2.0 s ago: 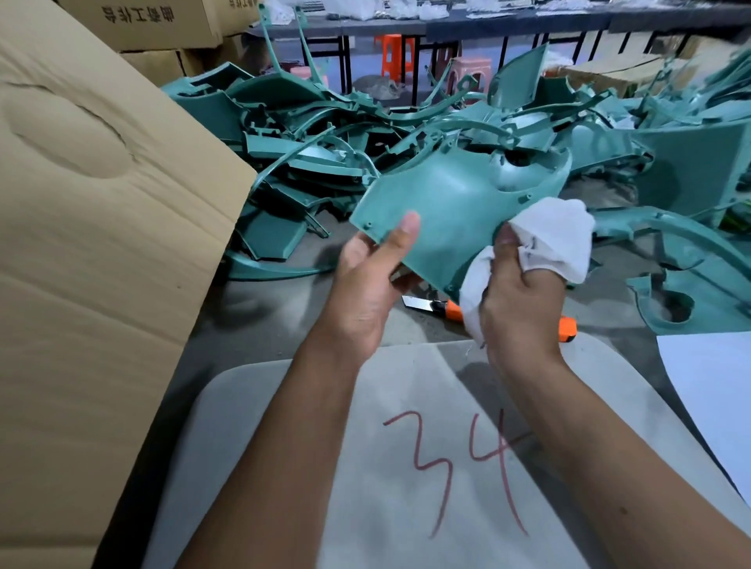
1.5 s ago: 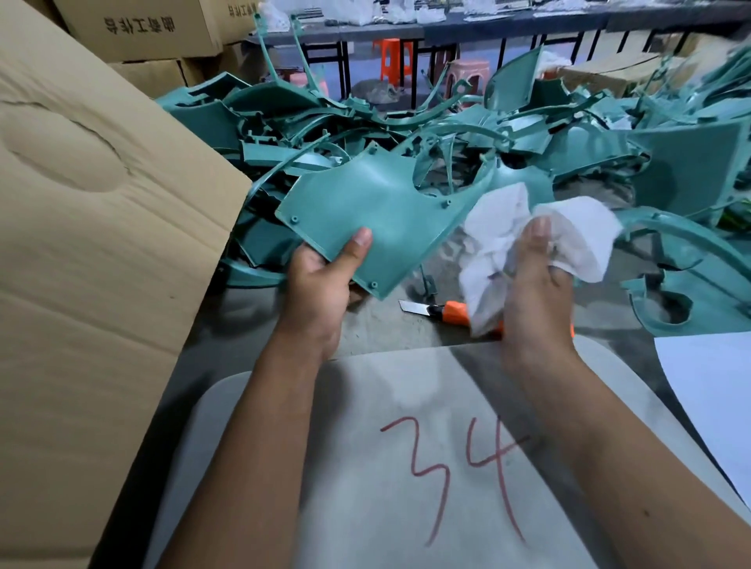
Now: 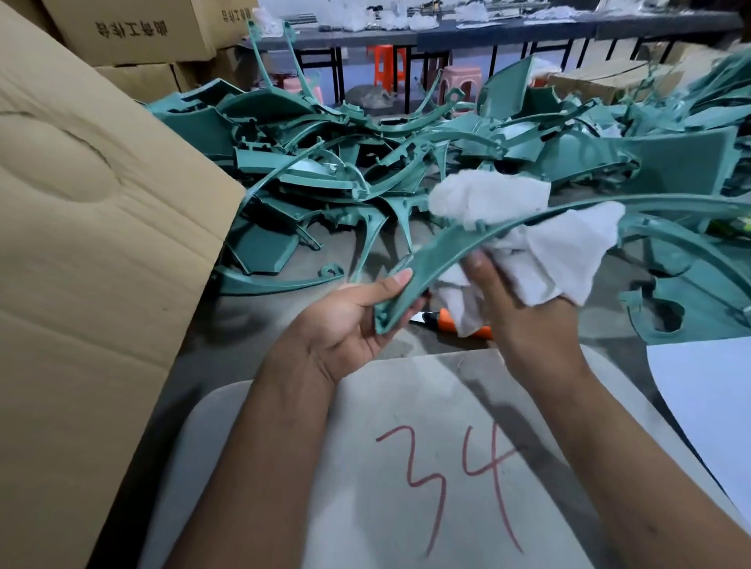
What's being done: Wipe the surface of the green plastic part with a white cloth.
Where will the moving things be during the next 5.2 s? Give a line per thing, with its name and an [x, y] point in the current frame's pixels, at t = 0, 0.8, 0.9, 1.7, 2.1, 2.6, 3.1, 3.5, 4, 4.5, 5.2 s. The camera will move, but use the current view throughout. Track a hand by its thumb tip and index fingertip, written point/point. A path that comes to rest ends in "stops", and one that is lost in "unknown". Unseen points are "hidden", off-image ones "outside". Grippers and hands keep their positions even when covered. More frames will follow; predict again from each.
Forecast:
green plastic part with long curved arm: [434, 260] [417, 274] [426, 279] [383, 249] [400, 266] [338, 249] [406, 271] [355, 259] [402, 260] [332, 241] [410, 304]
white cloth: [522, 235] [554, 244] [545, 243] [538, 238] [584, 237] [487, 283] [517, 261] [513, 258] [530, 268] [481, 266] [517, 260]
left hand: [405, 282]/[421, 288] [406, 281]/[409, 249] [421, 283]/[425, 250] [373, 256]/[364, 233] [384, 271]/[391, 242] [329, 256]/[315, 228] [407, 270]/[407, 234] [342, 257]/[335, 229] [383, 255]/[380, 232] [324, 242]/[317, 228] [367, 241]/[357, 282]
right hand: [473, 247]/[474, 239] [568, 227]/[547, 214] [523, 237]/[521, 218] [529, 237]/[531, 230] [581, 222]/[554, 200] [482, 252]/[491, 245] [453, 254]/[470, 266] [537, 234]/[492, 235] [518, 231]/[465, 279] [483, 243]/[436, 256] [467, 255]/[470, 303]

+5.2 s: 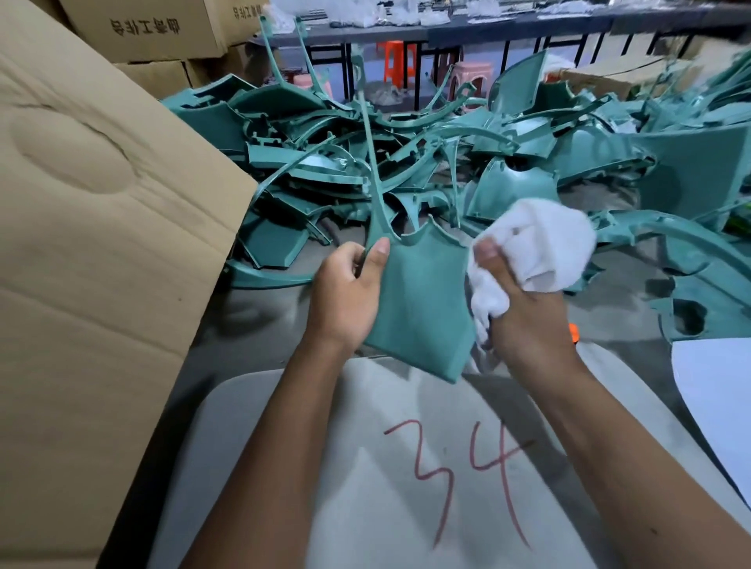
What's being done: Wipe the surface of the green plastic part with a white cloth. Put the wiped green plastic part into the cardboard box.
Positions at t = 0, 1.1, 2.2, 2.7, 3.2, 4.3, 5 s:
green plastic part with long curved arm: [420, 299] [394, 256] hidden hidden [370, 335] [420, 184] hidden
white cloth: [528, 256] [523, 273] hidden hidden [425, 453] stops
left hand: [378, 236]/[367, 277] [326, 230]/[344, 268] unknown
right hand: [478, 250]/[480, 298] [495, 278]/[488, 271] unknown

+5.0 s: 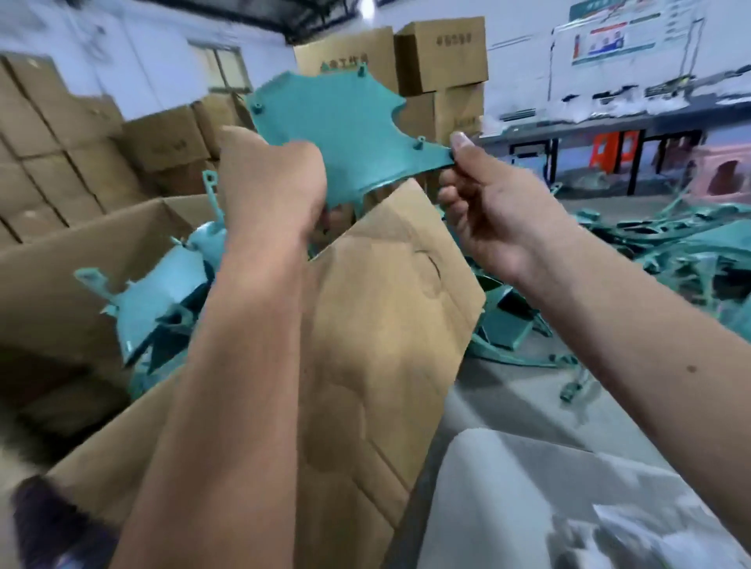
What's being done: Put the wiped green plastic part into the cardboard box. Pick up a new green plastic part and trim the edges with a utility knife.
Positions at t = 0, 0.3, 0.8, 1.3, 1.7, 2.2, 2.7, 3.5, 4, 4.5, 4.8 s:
green plastic part with long curved arm: [609, 320] [609, 320] [609, 320] [609, 320] [608, 317] [644, 328] [707, 344] [687, 410] [567, 313] [572, 327] [578, 359]
orange utility knife: [729, 455] [729, 455] [729, 455] [729, 455] [729, 455] [729, 455] [729, 455] [729, 455] outside outside outside
right hand: [452, 141]/[453, 166] [299, 161]/[294, 161] [410, 223]/[395, 216] [673, 362]/[705, 355] [722, 361]/[724, 379] [709, 394]/[711, 374] [676, 403]/[691, 370] outside [693, 456]/[714, 438] outside [730, 375]/[724, 374]

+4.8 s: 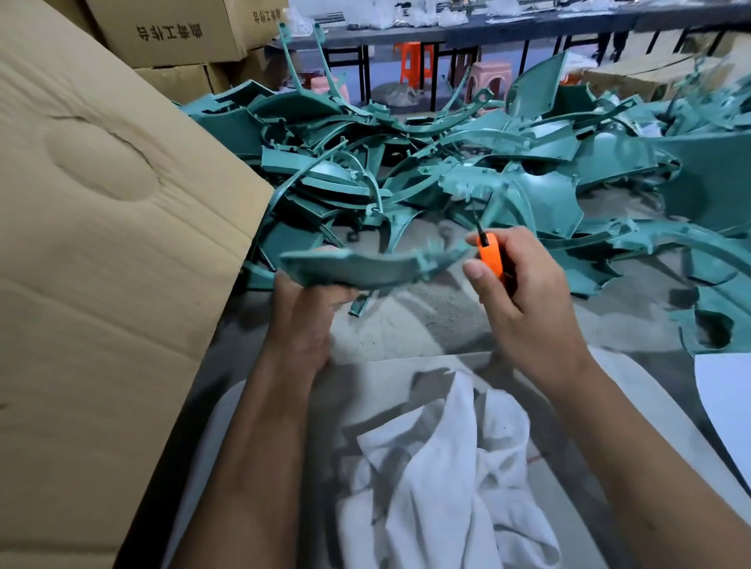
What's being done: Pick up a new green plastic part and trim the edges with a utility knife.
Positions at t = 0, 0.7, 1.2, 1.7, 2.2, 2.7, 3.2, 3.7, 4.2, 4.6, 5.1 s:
green plastic part with long curved arm: [358, 267] [347, 323] [341, 300] [334, 277] [333, 276] [335, 276] [335, 273] [337, 274] [333, 286] [335, 297] [351, 319]
orange utility knife: [493, 258] [443, 317] [446, 305] [449, 298] [431, 311] [464, 298] [459, 303] [448, 298] [465, 294] [496, 292] [461, 295]
left hand: [360, 290]/[356, 268] [327, 301]/[343, 288] [318, 301]/[330, 308] [297, 305]/[294, 291] [301, 305]/[300, 285] [297, 305]/[297, 280] [298, 301]/[298, 279] [300, 302]/[296, 275] [293, 306]/[294, 297] [295, 284]/[299, 299] [322, 282]/[319, 293]
right hand: [470, 252]/[469, 253] [427, 317]/[455, 331] [433, 307]/[455, 318] [436, 289]/[455, 308] [429, 300]/[436, 319] [465, 287]/[472, 303] [456, 290]/[470, 311] [440, 289]/[454, 311] [453, 286]/[465, 302] [482, 282]/[492, 295] [448, 288]/[458, 300]

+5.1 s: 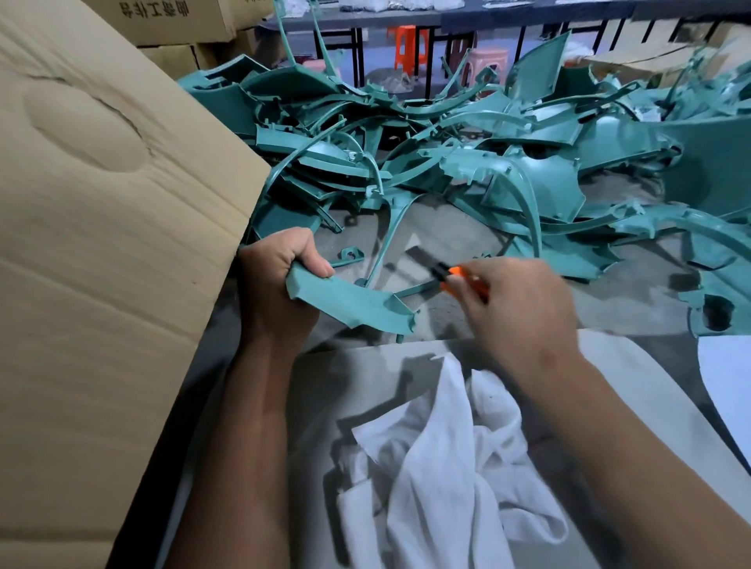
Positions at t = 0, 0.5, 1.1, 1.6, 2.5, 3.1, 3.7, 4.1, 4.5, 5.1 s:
green plastic part with long curved arm: [350, 302] [344, 299] [342, 305] [350, 286] [330, 275] [350, 310] [341, 307] [336, 305] [338, 304] [338, 270]
orange utility knife: [460, 279] [499, 278] [470, 289] [509, 267] [457, 301] [438, 305] [438, 301] [450, 299] [452, 305] [480, 250]
left hand: [319, 263]/[316, 275] [316, 268]/[322, 274] [314, 273]/[319, 276] [300, 265]/[309, 276] [290, 289]/[292, 269] [331, 296]/[345, 292] [324, 300]/[335, 285] [316, 294]/[329, 292] [319, 291]/[330, 291] [309, 259]/[315, 266]
right hand: [449, 270]/[459, 283] [493, 266]/[500, 276] [465, 276]/[470, 287] [503, 256]/[514, 262] [449, 285]/[444, 292] [432, 295]/[439, 306] [434, 296]/[431, 296] [446, 295]/[436, 289] [447, 301]/[433, 298] [483, 243]/[471, 237]

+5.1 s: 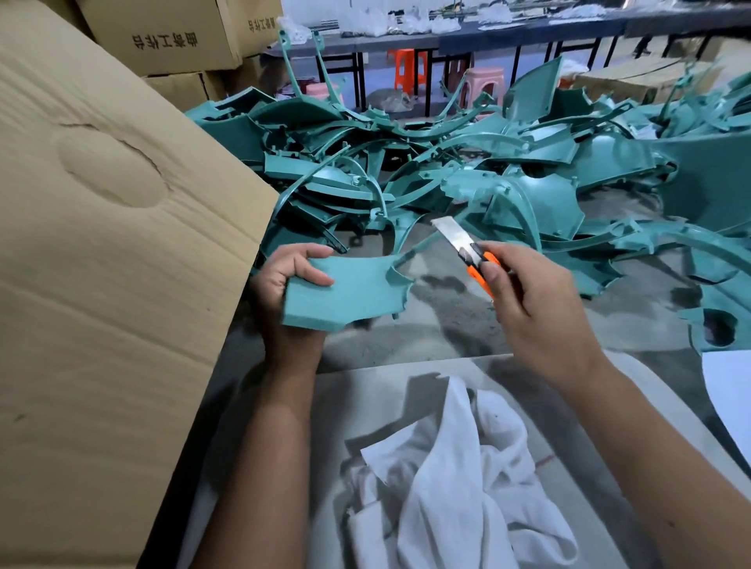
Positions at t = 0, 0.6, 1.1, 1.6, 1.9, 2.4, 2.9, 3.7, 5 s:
green plastic part with long curved arm: [346, 291] [351, 296] [352, 297] [344, 293] [330, 280] [401, 289] [398, 247] [416, 261] [416, 258]
orange utility knife: [483, 270] [451, 294] [450, 297] [469, 285] [470, 266] [508, 254] [502, 256] [502, 261] [486, 272]
left hand: [317, 280]/[324, 288] [329, 298]/[336, 286] [335, 296]/[337, 290] [317, 299]/[329, 293] [308, 285]/[311, 283] [416, 291]/[416, 286] [396, 253]/[400, 230] [411, 264]/[417, 243] [401, 267]/[412, 243]
right hand: [486, 263]/[474, 257] [443, 291]/[461, 305] [444, 292]/[464, 308] [460, 277]/[479, 292] [466, 262]/[470, 279] [484, 250]/[489, 265] [491, 251]/[499, 279] [489, 254]/[498, 273] [469, 266]/[484, 298]

